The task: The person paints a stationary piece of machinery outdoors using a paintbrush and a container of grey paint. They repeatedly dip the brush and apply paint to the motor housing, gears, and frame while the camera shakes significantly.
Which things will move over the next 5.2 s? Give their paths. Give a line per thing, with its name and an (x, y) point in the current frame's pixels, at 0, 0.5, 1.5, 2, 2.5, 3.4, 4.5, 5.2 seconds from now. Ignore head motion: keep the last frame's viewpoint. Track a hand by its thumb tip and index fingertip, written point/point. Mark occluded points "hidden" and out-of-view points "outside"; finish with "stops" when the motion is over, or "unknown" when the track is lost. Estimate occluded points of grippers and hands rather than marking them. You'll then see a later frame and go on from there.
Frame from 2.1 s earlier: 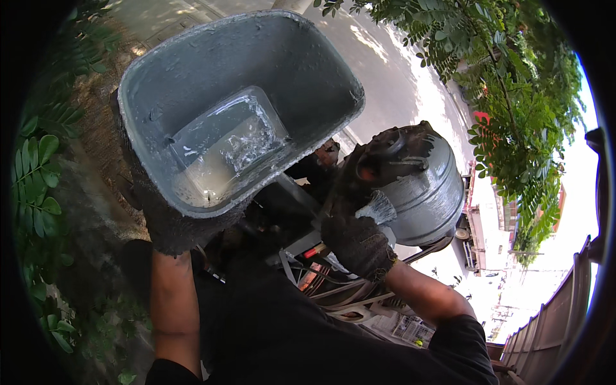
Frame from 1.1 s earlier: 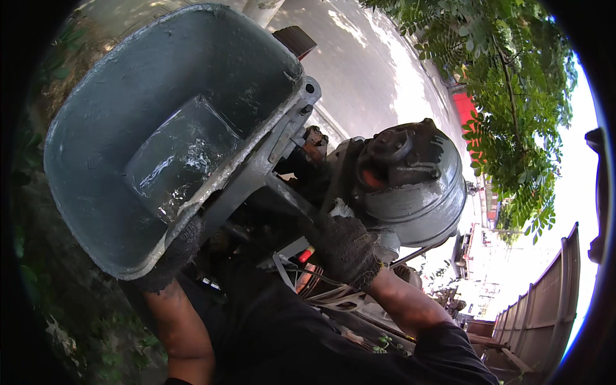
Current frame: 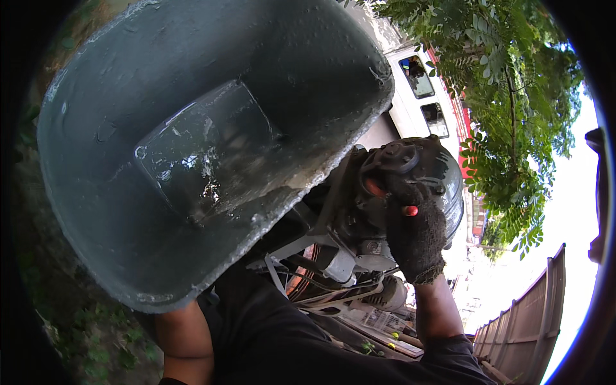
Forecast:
grey plastic paint container: (207, 144) (220, 174) (233, 184) (238, 180) (242, 173) (239, 174) (233, 160) (219, 145)
paintbrush with red-tipped handle: (404, 200) (404, 200) (455, 154) (463, 140) (469, 126) (465, 112) (456, 117) (408, 164)
left hand: (212, 282)/(153, 239) (207, 285)/(151, 249) (207, 287)/(152, 256) (211, 283)/(156, 253) (210, 277)/(155, 246) (206, 278)/(153, 249) (202, 270)/(153, 243) (200, 254)/(155, 228)
right hand: (392, 200)/(391, 182) (396, 197)/(397, 193) (426, 161)/(421, 147) (434, 134)/(434, 139) (437, 130)/(438, 135) (443, 109)/(445, 113) (451, 93)/(453, 103) (397, 160)/(392, 144)

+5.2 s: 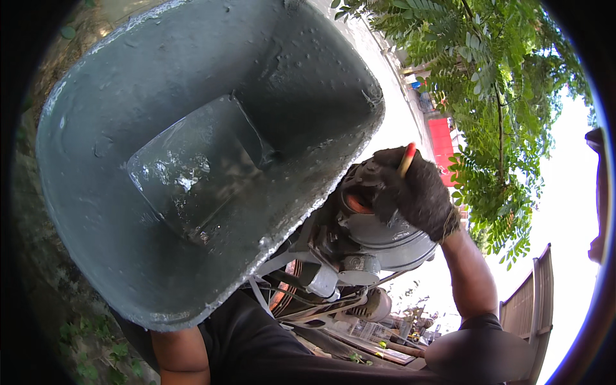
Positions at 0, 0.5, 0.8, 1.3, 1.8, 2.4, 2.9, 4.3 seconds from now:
paintbrush with red-tipped handle: (397, 183) (356, 223) (423, 176) (360, 248) (455, 167) (451, 164) (414, 180) (447, 157)
right hand: (386, 179)/(380, 162) (357, 224)/(345, 206) (415, 161)/(412, 154) (362, 249)/(341, 225) (442, 154)/(437, 144) (429, 162)/(422, 148) (411, 159)/(404, 154) (444, 151)/(439, 142)

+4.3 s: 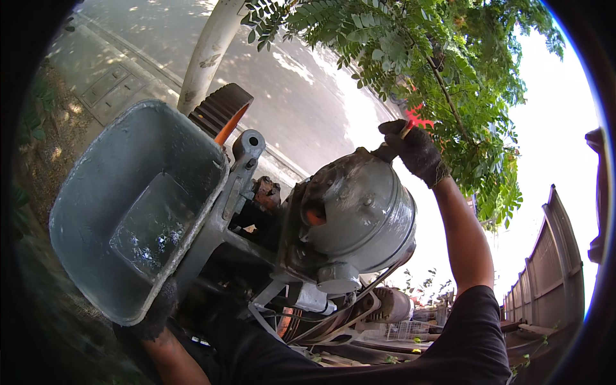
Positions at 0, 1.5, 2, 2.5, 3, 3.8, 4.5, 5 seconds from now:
grey plastic paint container: hidden (108, 219) (112, 229) (87, 220) (84, 223) (89, 221) (132, 20) (121, 64)
paintbrush with red-tipped handle: (395, 141) (403, 147) (386, 200) (410, 264) (400, 263) (413, 241) (429, 213) (388, 288)
right hand: (388, 137)/(382, 130) (406, 138)/(401, 124) (383, 205)/(375, 189) (413, 274)/(417, 264) (411, 272)/(412, 259) (421, 248)/(423, 238) (427, 224)/(426, 215) (395, 288)/(400, 274)

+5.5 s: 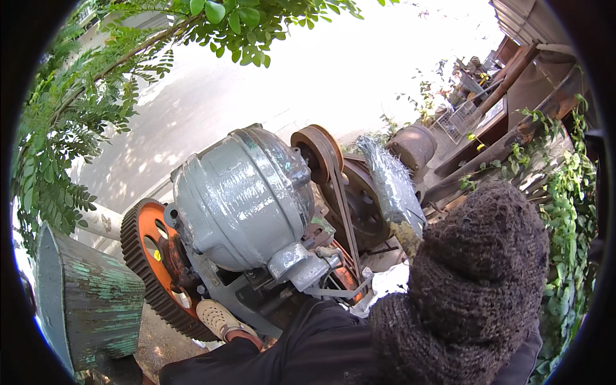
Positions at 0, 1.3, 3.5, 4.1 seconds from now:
grey plastic paint container: (87, 300) (124, 288) (131, 290) (113, 288)
paintbrush with red-tipped handle: (412, 241) (310, 200) (107, 241) (215, 132)
left hand: (94, 349)/(90, 330) (144, 348)/(122, 341) (162, 307)/(96, 289) (149, 315)/(84, 287)
right hand: (390, 297)/(359, 297) (286, 191)/(277, 174) (102, 254)/(102, 235) (217, 110)/(213, 97)

